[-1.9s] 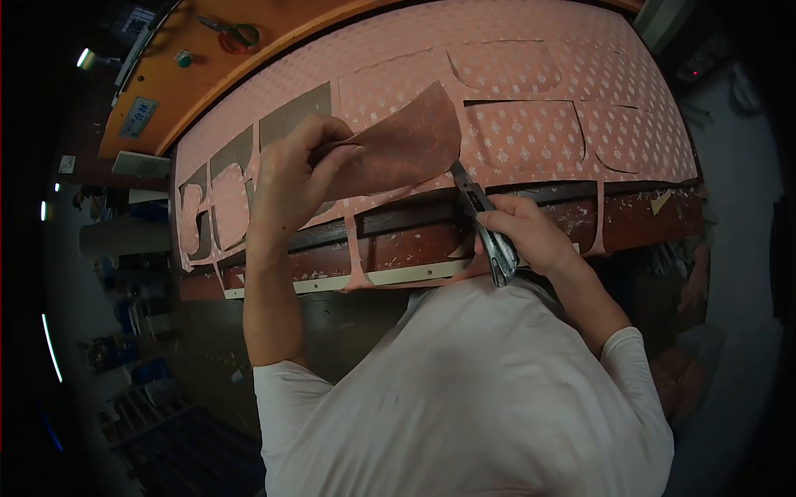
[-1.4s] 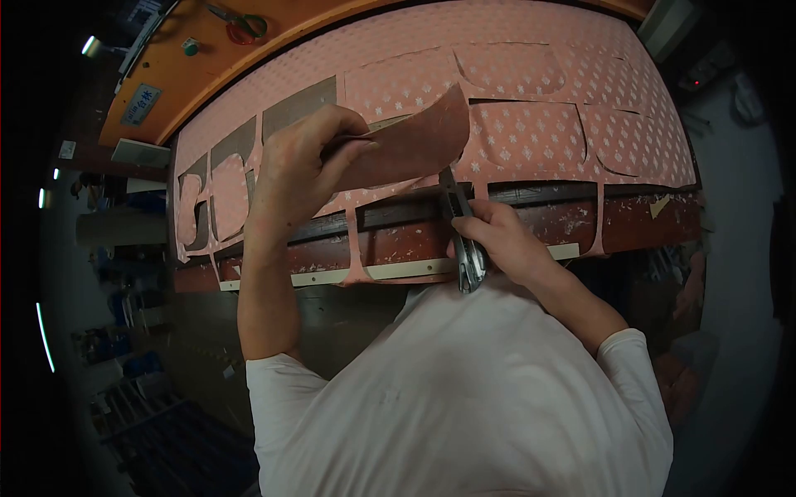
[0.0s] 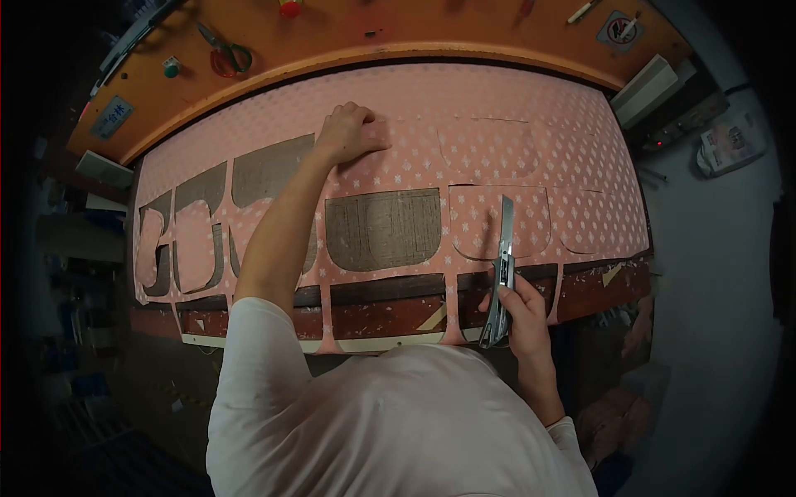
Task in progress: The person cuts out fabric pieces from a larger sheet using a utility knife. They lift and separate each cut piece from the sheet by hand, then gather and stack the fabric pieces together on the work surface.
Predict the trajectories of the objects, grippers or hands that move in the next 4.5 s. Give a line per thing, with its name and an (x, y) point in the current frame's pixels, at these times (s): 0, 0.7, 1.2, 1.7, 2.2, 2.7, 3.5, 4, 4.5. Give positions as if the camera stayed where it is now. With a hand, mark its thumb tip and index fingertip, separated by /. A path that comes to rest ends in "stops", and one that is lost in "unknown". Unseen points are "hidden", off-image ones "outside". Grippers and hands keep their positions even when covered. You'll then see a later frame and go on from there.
utility knife: (501, 267) (507, 230) (465, 113) (459, 105) (459, 104) (473, 114) (466, 127) (451, 98) (446, 84)
pink patterned fabric piece: (389, 153) (380, 149) (391, 140) (387, 128) (384, 126) (373, 133) (363, 148) stops
left hand: (380, 142)/(368, 120) (380, 129)/(369, 118) (384, 132)/(375, 129) (382, 135)/(374, 132) (380, 133)/(373, 131) (373, 128)/(364, 126) stops
right hand: (501, 286)/(490, 272) (505, 254)/(495, 240) (482, 128)/(480, 120) (484, 109)/(480, 104) (482, 105)/(480, 103) (495, 126)/(488, 107) (500, 140)/(476, 112) (469, 93)/(460, 87) (458, 72)/(460, 68)

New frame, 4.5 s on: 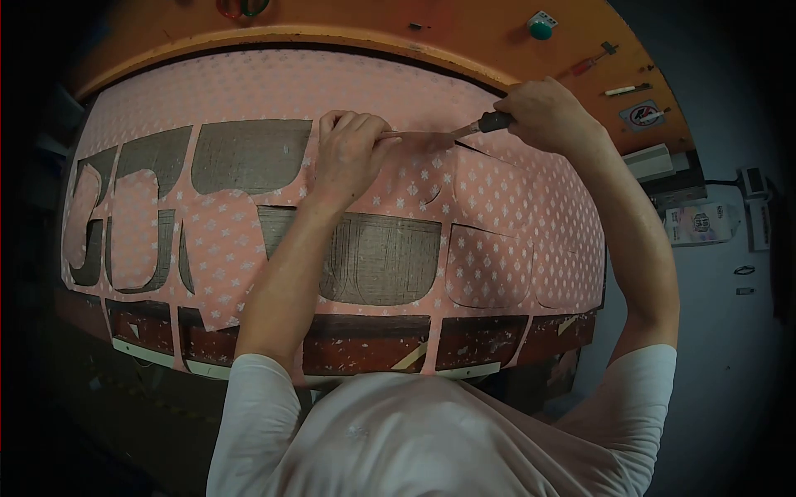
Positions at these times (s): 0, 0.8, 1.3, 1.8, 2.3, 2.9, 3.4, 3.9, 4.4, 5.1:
utility knife: (493, 122) (487, 194) (478, 220) (457, 257) (430, 271) (391, 322) (316, 213) (316, 220) (347, 315) (403, 268)
pink patterned fabric piece: (403, 171) (415, 178) (417, 172) (409, 161) (399, 164) (363, 165) (375, 166) (371, 170) (380, 158) (391, 168)
left hand: (395, 140)/(384, 136) (405, 143)/(395, 137) (402, 136)/(391, 130) (391, 124)/(381, 121) (389, 131)/(382, 125) (376, 138)/(371, 125) (388, 146)/(393, 127) (397, 153)/(412, 139) (396, 138)/(435, 118) (384, 153)/(434, 138)
right hand: (513, 116)/(512, 111) (498, 192)/(492, 209) (488, 211)/(485, 224) (472, 249)/(450, 256) (443, 262)/(426, 272) (398, 339)/(391, 319) (312, 244)/(331, 223) (317, 244)/(335, 235) (351, 340)/(351, 324) (422, 267)/(400, 267)

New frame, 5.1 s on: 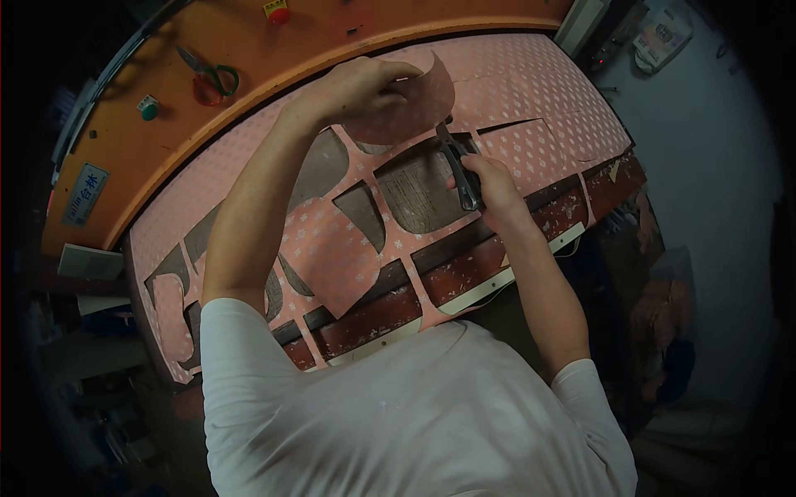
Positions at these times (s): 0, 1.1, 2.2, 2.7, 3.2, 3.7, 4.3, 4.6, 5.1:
utility knife: (456, 166) (421, 202) (573, 156) (612, 154) (609, 151) (600, 160) (599, 187) (599, 194) (597, 181)
pink patterned fabric piece: (405, 102) (373, 90) (339, 235) (345, 246) stops
pink patterned fabric piece: (522, 154) (522, 154) (522, 154) (522, 154) (533, 152) (567, 144) (598, 140) (614, 141) (569, 121)
left hand: (396, 98)/(417, 73) (355, 84)/(358, 46) (363, 237)/(350, 226) (516, 151)/(505, 132) (517, 151)/(501, 128) (550, 144)/(537, 123) (562, 142)/(552, 129) (573, 145)/(565, 133) (494, 126)/(474, 117)
right hand: (467, 157)/(454, 168) (430, 194)/(415, 200) (586, 162)/(571, 164) (621, 166)/(607, 158) (616, 161)/(602, 149) (607, 167)/(598, 155) (609, 186)/(594, 185) (606, 192)/(592, 193) (608, 188)/(592, 183)

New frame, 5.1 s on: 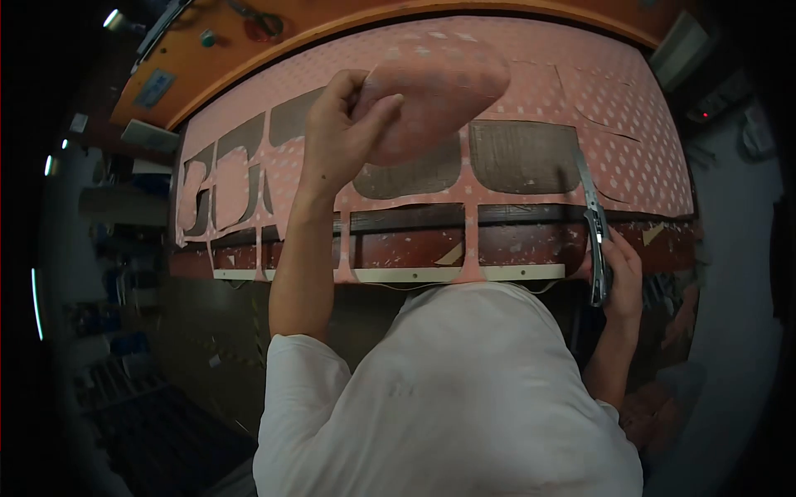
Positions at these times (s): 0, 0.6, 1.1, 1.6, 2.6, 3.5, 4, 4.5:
utility knife: (596, 224) (567, 191) (615, 225) (639, 304) (599, 149) (557, 153) (496, 175) (522, 205)
pink patterned fabric piece: (432, 93) (293, 184) (284, 169) (284, 169) (284, 169) (284, 169) (284, 169) hidden
pink patterned fabric piece: (529, 89) (529, 89) (529, 89) (518, 89) (548, 63) (544, 63) (513, 51) (299, 182)
left hand: (397, 100)/(380, 88) (286, 203)/(262, 194) (393, 117)/(389, 113) (494, 79)/(480, 59) (522, 51)/(515, 43) (505, 53)/(510, 45) (472, 38)/(472, 25) (281, 195)/(264, 186)
right hand: (605, 239)/(589, 224) (578, 207)/(562, 195) (620, 247)/(610, 227) (639, 321)/(636, 302) (606, 155)/(592, 160) (563, 145)/(549, 154) (505, 174)/(490, 178) (532, 216)/(518, 211)

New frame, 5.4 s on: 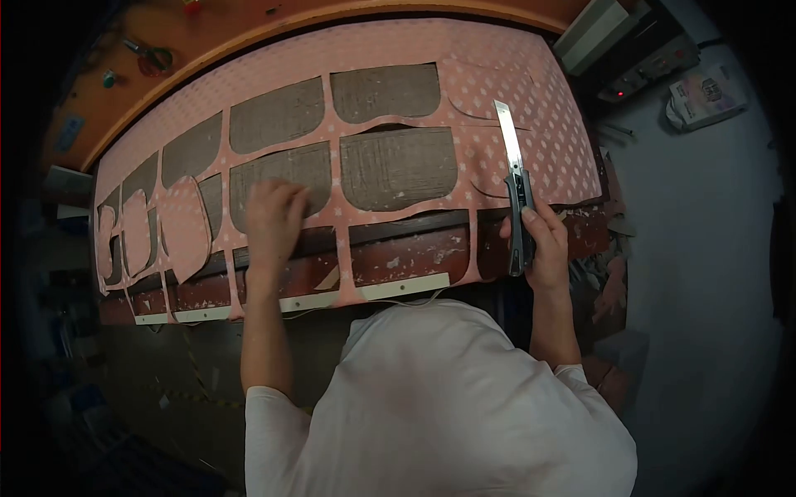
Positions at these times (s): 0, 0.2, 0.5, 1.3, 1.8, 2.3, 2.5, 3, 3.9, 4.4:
utility knife: (517, 190) (597, 190) (627, 200) (612, 155) (583, 119) (586, 124) (595, 132) (614, 151) (613, 157) (599, 139)
pink patterned fabric piece: (496, 162) (496, 162) (496, 162) (539, 164) (543, 160) (545, 163) (546, 163) (524, 167) (526, 164) (523, 160)
left hand: (304, 196)/(298, 190) (485, 176)/(480, 165) (512, 148)/(508, 126) (533, 151)/(527, 147) (530, 149)/(527, 146) (531, 150)/(533, 146) (535, 154)/(535, 149) (546, 152)/(532, 136) (558, 149)/(537, 139) (554, 142)/(535, 137)
right hand: (527, 211)/(511, 190) (605, 210)/(591, 190) (636, 214)/(621, 198) (623, 171)/(619, 151) (595, 121)/(587, 113) (599, 126)/(600, 126) (605, 134)/(606, 133) (625, 161)/(621, 148) (631, 169)/(624, 157) (614, 152)/(612, 147)

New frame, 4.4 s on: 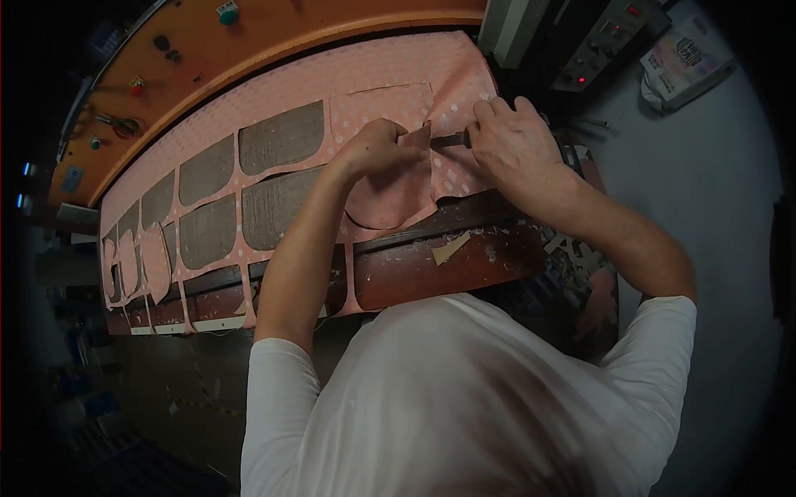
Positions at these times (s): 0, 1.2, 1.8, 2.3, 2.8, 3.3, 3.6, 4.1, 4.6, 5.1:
utility knife: (466, 139) (462, 160) (460, 161) (452, 157) (450, 166) (453, 202) (462, 235) (488, 244) (458, 295) (355, 259)
left hand: (421, 157)/(406, 155) (411, 148)/(397, 154) (411, 149)/(397, 154) (408, 155)/(387, 162) (409, 160)/(391, 164) (404, 163)/(384, 168) (401, 164)/(384, 161) (408, 164)/(399, 154) (407, 172)/(396, 160) (398, 186)/(406, 167)
right hand: (492, 151)/(491, 144) (475, 172)/(486, 180) (471, 174)/(480, 183) (465, 172)/(471, 177) (459, 180)/(468, 187) (460, 211)/(465, 217) (465, 230)/(459, 247) (500, 248)/(486, 256) (464, 318)/(463, 290) (351, 272)/(367, 253)

